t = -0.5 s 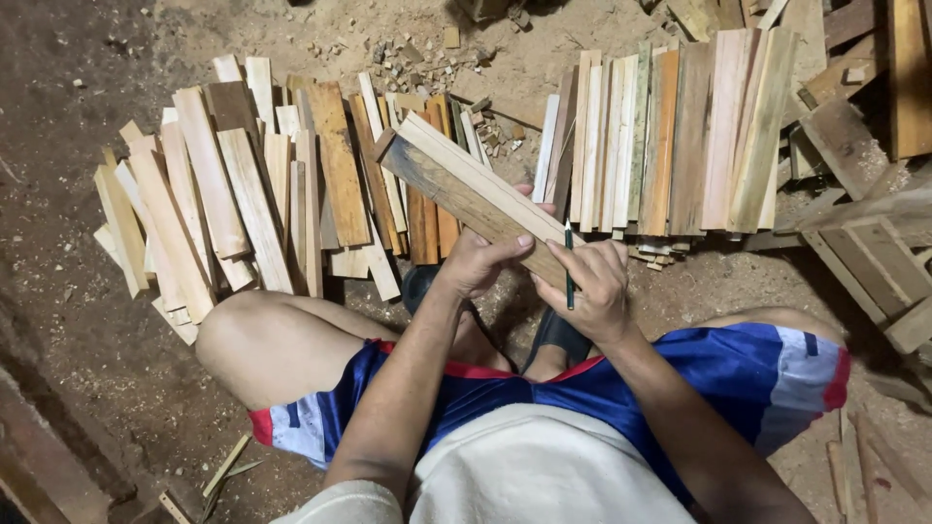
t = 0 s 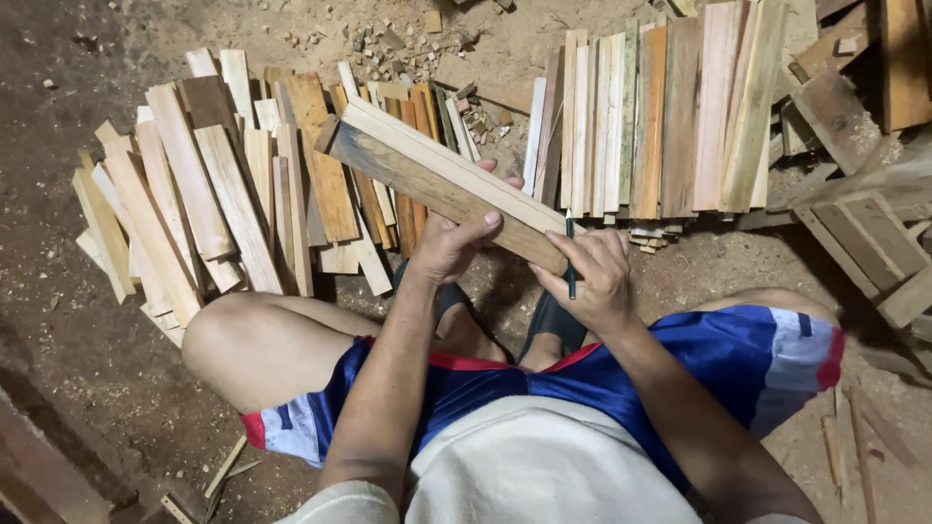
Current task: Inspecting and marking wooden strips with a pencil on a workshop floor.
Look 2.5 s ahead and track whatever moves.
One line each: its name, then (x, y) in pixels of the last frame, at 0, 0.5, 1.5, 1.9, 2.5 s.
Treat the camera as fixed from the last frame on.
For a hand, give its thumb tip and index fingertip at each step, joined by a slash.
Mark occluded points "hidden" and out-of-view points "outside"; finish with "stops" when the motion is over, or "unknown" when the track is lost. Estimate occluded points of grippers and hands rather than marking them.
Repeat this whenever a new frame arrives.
bundle of pale and brown wooden strips: (449, 186) (432, 178) (487, 207) (500, 229) (453, 186)
dark green pencil: (571, 256) (587, 249) (545, 215) (543, 192) (576, 239)
left hand: (497, 219)/(491, 163) (471, 208)/(461, 151) (536, 270)/(540, 247) (544, 288)/(550, 261) (514, 231)/(507, 171)
right hand: (537, 263)/(550, 233) (541, 262)/(568, 225) (519, 203)/(503, 193) (511, 173)/(490, 164) (551, 228)/(537, 224)

